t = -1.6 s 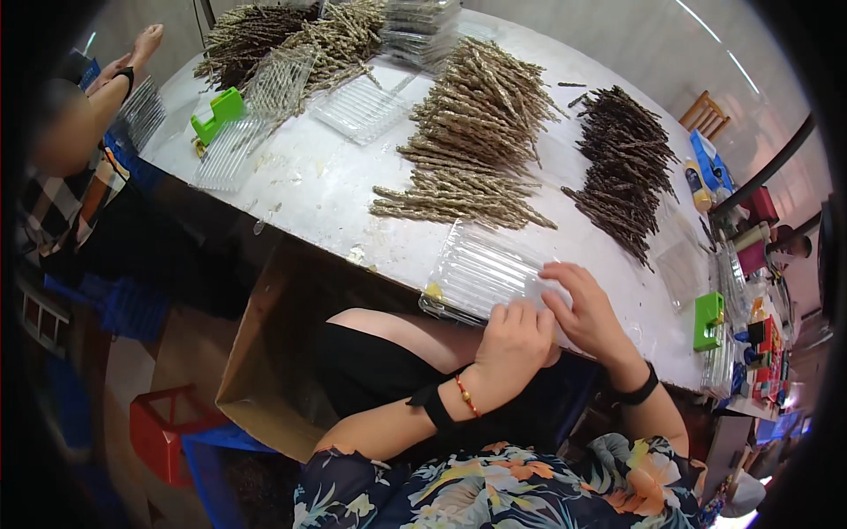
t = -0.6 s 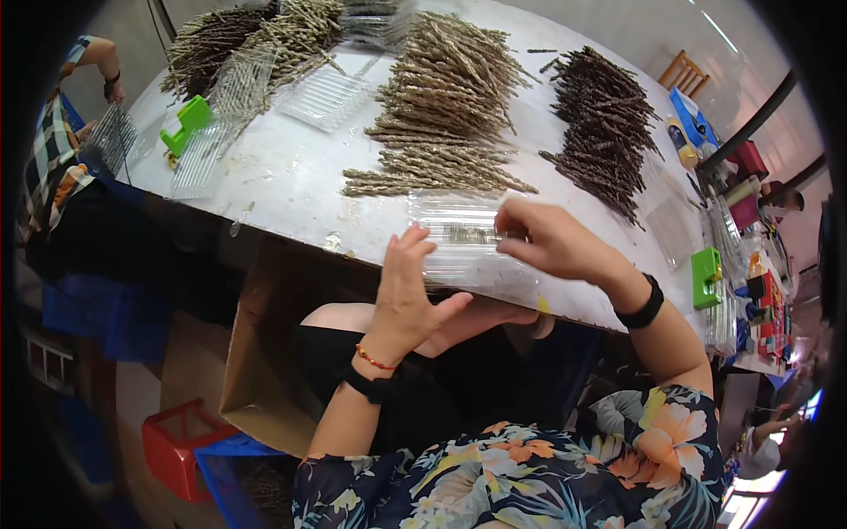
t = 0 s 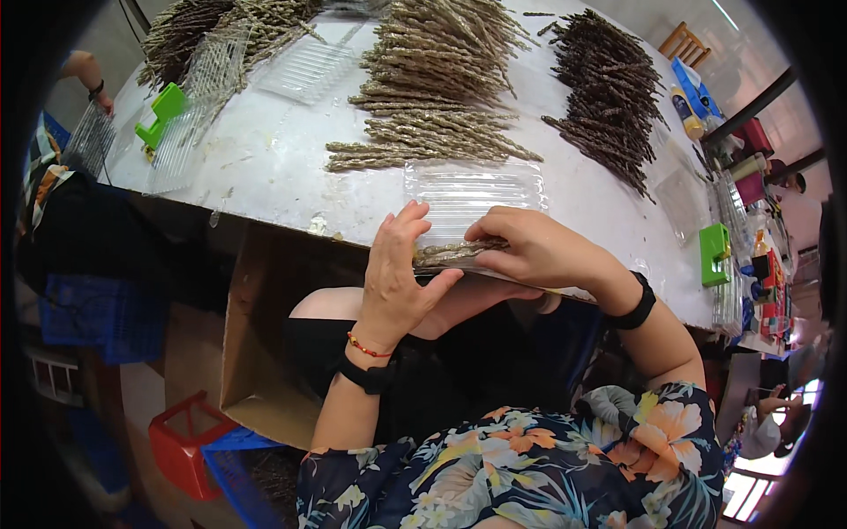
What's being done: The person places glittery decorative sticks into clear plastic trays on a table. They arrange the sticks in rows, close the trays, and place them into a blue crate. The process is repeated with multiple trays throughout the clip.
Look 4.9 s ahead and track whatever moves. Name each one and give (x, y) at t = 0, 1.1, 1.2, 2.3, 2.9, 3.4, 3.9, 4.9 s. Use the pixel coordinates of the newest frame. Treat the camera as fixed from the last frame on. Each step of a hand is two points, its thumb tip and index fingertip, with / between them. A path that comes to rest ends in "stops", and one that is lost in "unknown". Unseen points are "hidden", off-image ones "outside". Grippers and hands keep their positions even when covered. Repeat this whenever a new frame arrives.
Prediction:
small bunch of gold glitter sticks: (466, 250) (469, 256) (469, 257) (484, 262) stops
bunch of gold glitter sticks: (381, 160) (381, 160) (381, 160) (382, 155) (433, 156) (478, 237) (498, 239) (496, 237)
left hand: (452, 270)/(429, 222) (450, 273)/(430, 225) (450, 272)/(431, 225) (460, 276)/(458, 254) (456, 275)/(446, 245) (447, 273)/(427, 232) (443, 276)/(445, 240) (443, 275)/(444, 241)
right hand: (483, 256)/(476, 242) (480, 250)/(475, 240) (482, 251)/(477, 240) (411, 163)/(408, 147) (482, 173)/(489, 168) (515, 241)/(516, 234) (542, 245)/(549, 236) (532, 240)/(540, 233)

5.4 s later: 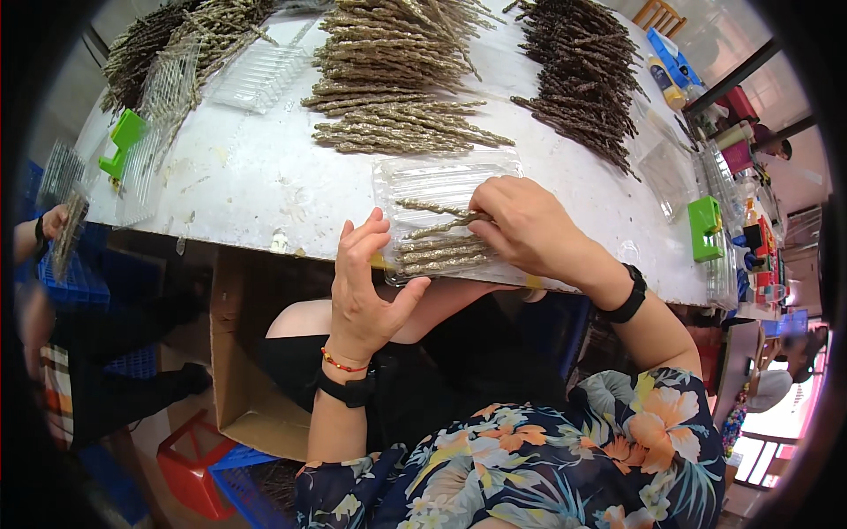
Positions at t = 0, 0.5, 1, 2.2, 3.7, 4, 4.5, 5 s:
bunch of gold glitter sticks: (447, 230) (467, 221) (462, 233) (458, 235) stops
left hand: (422, 278)/(389, 235) (417, 278)/(400, 234) (416, 278)/(405, 233) (425, 276)/(404, 232) (425, 278)/(395, 229) (421, 274)/(409, 252) (424, 274)/(413, 241) (421, 276)/(419, 245)
right hand: (473, 227)/(479, 212) (519, 202)/(520, 188) (508, 226)/(509, 216) (505, 220)/(503, 215) (520, 249)/(525, 236) (509, 258)/(511, 242) (488, 253)/(490, 242) (527, 251)/(524, 248)

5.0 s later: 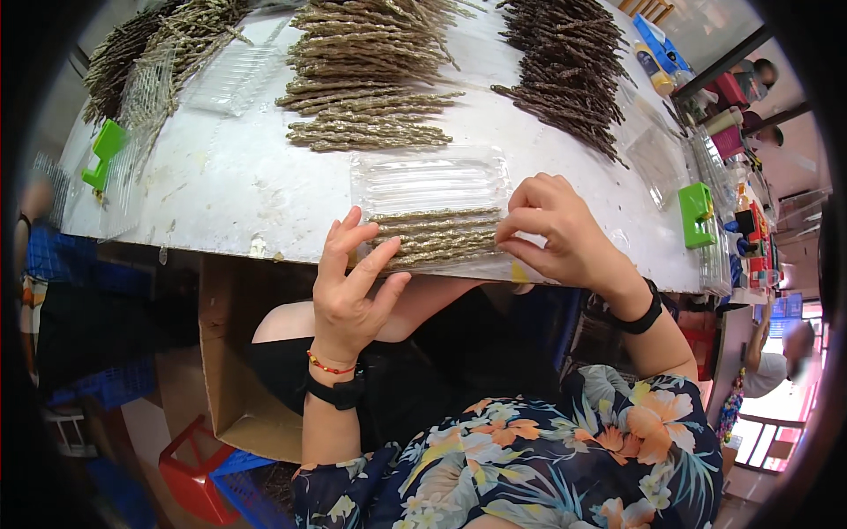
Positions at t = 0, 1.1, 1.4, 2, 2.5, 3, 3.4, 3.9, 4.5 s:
bunch of gold glitter sticks: (434, 229) (437, 231) (437, 228) (501, 229) (588, 233) stops
left hand: (402, 274)/(397, 243) (399, 273)/(405, 247) (399, 271)/(404, 246) (442, 268)/(449, 244) (511, 270)/(532, 246) (512, 274)/(530, 251) (513, 278)/(532, 255) (516, 280)/(536, 256) (519, 292)/(534, 258)
right hand: (510, 244)/(507, 241) (502, 240)/(502, 233) (497, 246)/(498, 241) (534, 239)/(526, 234) (561, 137)/(550, 104) (600, 126)/(600, 109) (588, 111)/(578, 92) (581, 132)/(575, 123) (562, 163)/(559, 156)

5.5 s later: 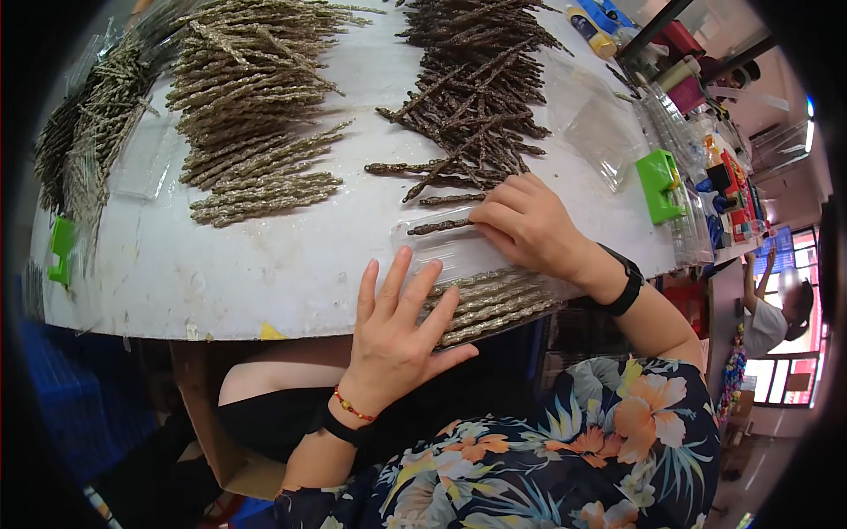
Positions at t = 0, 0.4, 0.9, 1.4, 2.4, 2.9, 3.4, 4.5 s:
dark brown glitter stick: hidden hidden (502, 152) (526, 162) (461, 241) (462, 240) (420, 249) (469, 241)
right hand: (481, 226)/(482, 221) (482, 208)/(488, 199) (568, 154)/(563, 148) (597, 175)/(589, 170) (519, 233)/(519, 229) (516, 228)/(520, 223) (426, 241)/(433, 236) (501, 198)/(495, 191)

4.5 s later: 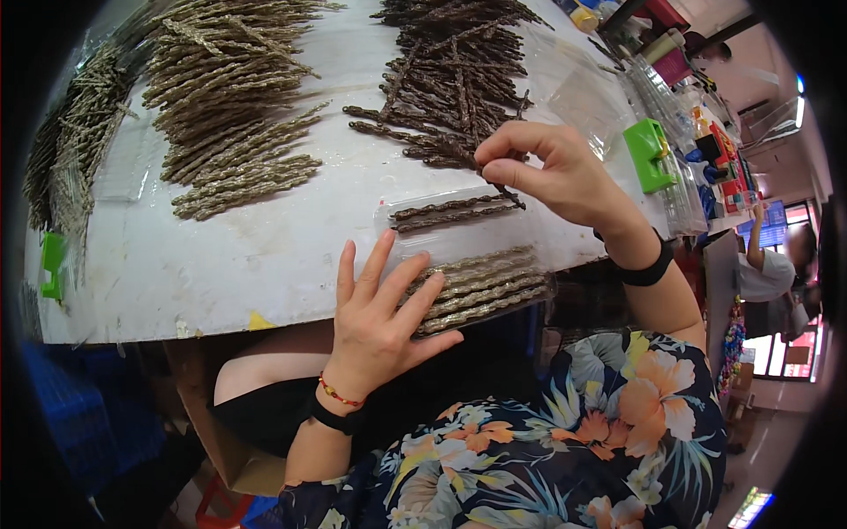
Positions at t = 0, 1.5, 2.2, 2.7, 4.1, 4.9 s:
dark brown glitter stick: (487, 172) (456, 234) stops
dark brown glitter stick: hidden hidden (458, 128) (489, 225) (465, 244) (465, 244)
dark brown glitter stick: (521, 108) (521, 108) (521, 108) (521, 108) (512, 141) (449, 213)
right hand: (484, 169)/(478, 162) (511, 228)/(516, 225) (491, 125)/(472, 121) (543, 223)/(532, 212) (527, 151)/(511, 135) (463, 206)/(466, 197)

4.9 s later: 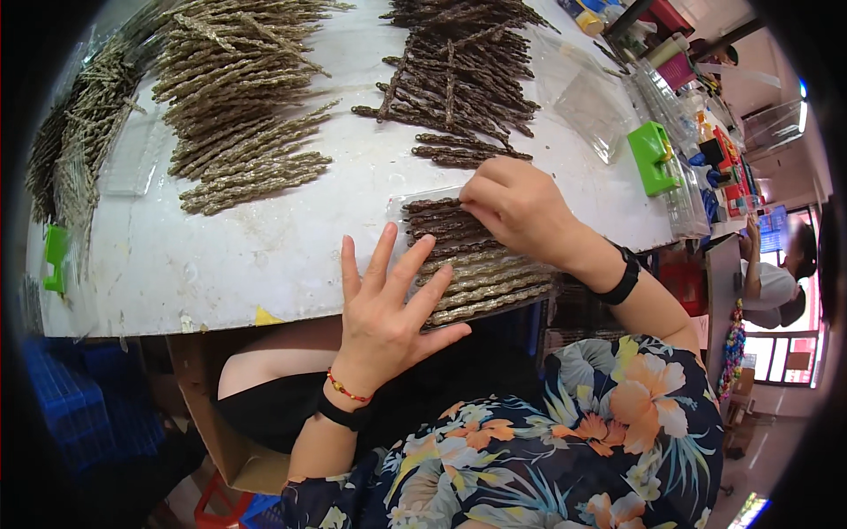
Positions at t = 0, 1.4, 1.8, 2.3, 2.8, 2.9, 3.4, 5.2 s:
dark brown glitter stick: (466, 163) (462, 185) (453, 200) (456, 201) (473, 194) (473, 194) (473, 194) hidden
clear plastic tray lid: (594, 111) (594, 111) (594, 111) (594, 111) (599, 110) (607, 105) (634, 120) (665, 202)
left hand: (463, 325)/(442, 274) (464, 324)/(440, 274) (464, 323)/(442, 274) (456, 317)/(440, 269) (442, 311)/(431, 264) (440, 311)/(429, 265) (445, 313)/(421, 245) (535, 157)/(522, 142)
right hand: (470, 205)/(473, 196) (476, 194)/(470, 184) (465, 218)/(468, 213) (459, 205)/(453, 197) (595, 139)/(598, 131) (617, 135)/(621, 130) (693, 168)/(684, 168) (680, 277)/(663, 287)

